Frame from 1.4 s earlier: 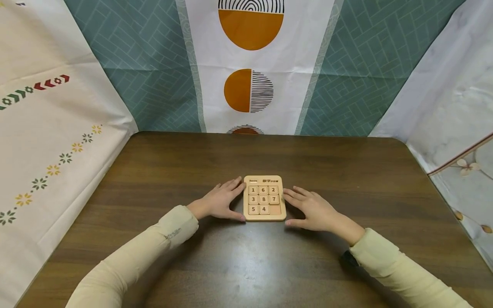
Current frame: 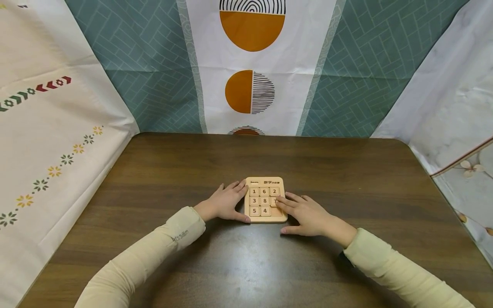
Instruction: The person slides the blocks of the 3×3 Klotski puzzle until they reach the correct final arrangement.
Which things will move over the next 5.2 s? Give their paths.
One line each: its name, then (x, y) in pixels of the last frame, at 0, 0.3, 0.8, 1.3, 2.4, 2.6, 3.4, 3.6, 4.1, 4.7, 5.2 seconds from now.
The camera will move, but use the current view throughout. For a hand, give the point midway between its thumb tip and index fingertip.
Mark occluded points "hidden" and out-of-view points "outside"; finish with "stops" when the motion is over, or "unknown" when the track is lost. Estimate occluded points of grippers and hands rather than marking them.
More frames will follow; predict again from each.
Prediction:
wooden number 8 tile: (264, 201) (264, 201) (264, 201) (264, 201) (264, 201) (265, 201) (272, 201) (274, 201) hidden hidden hidden
right hand: (275, 217) (276, 220) (277, 224) (277, 229) (269, 216) (266, 217) (269, 218) (271, 218) unknown

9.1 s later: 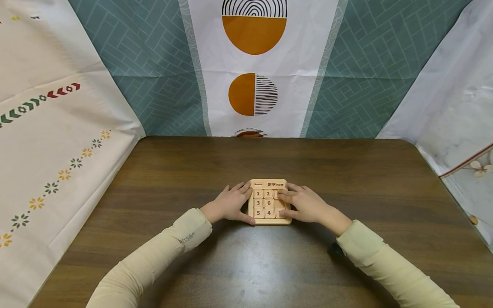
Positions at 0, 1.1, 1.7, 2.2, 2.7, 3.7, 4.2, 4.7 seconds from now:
wooden number 3 tile: (258, 203) (258, 203) (258, 203) (259, 203) (269, 203) stops
right hand: (276, 205) (275, 215) (267, 215) (261, 217) (270, 215) (258, 217) (266, 207) (260, 207)

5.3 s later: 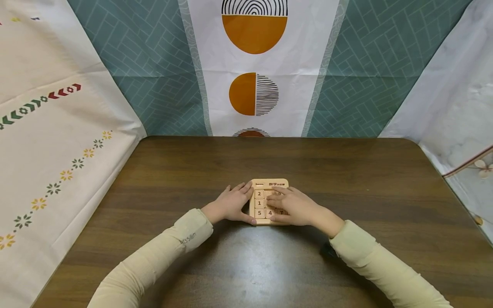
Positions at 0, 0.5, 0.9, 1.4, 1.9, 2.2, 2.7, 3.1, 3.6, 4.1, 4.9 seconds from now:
wooden number 6 tile: hidden hidden (280, 204) (271, 203) stops
wooden number 3 tile: (270, 202) (270, 195) (270, 194) (270, 194) (270, 194) (270, 194) (270, 194) (269, 194) (270, 194) (279, 194) hidden
right hand: (265, 211) (268, 207) (274, 208) (271, 215) (277, 207) (279, 214) (270, 203) (267, 203) (268, 204) (275, 204) (265, 203)

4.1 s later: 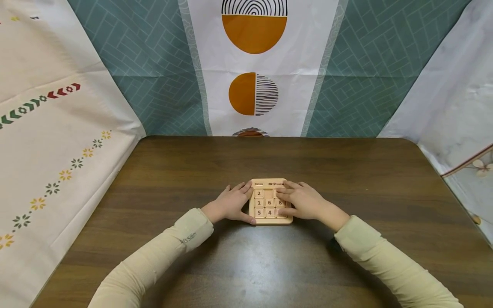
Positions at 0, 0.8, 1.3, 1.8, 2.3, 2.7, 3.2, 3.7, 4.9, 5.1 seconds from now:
wooden number 6 tile: (270, 203) (270, 203) (270, 203) (270, 203) (270, 203) hidden hidden hidden (264, 203) (260, 203)
wooden number 2 tile: (259, 193) (259, 193) (259, 194) (268, 194) stops
right hand: (274, 203) (265, 203) (259, 204) (266, 204) (267, 206) (261, 215) (260, 208) (261, 208) (265, 219) (262, 218)

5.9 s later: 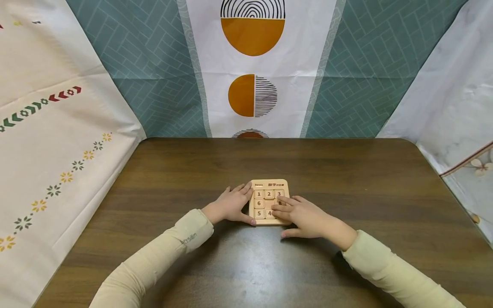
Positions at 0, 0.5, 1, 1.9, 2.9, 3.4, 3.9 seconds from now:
wooden number 4 tile: (270, 213) (270, 213) (270, 211) (269, 206) stops
right hand: (274, 225) (274, 227) (273, 223) (270, 220) (277, 215) (282, 225) (275, 227)

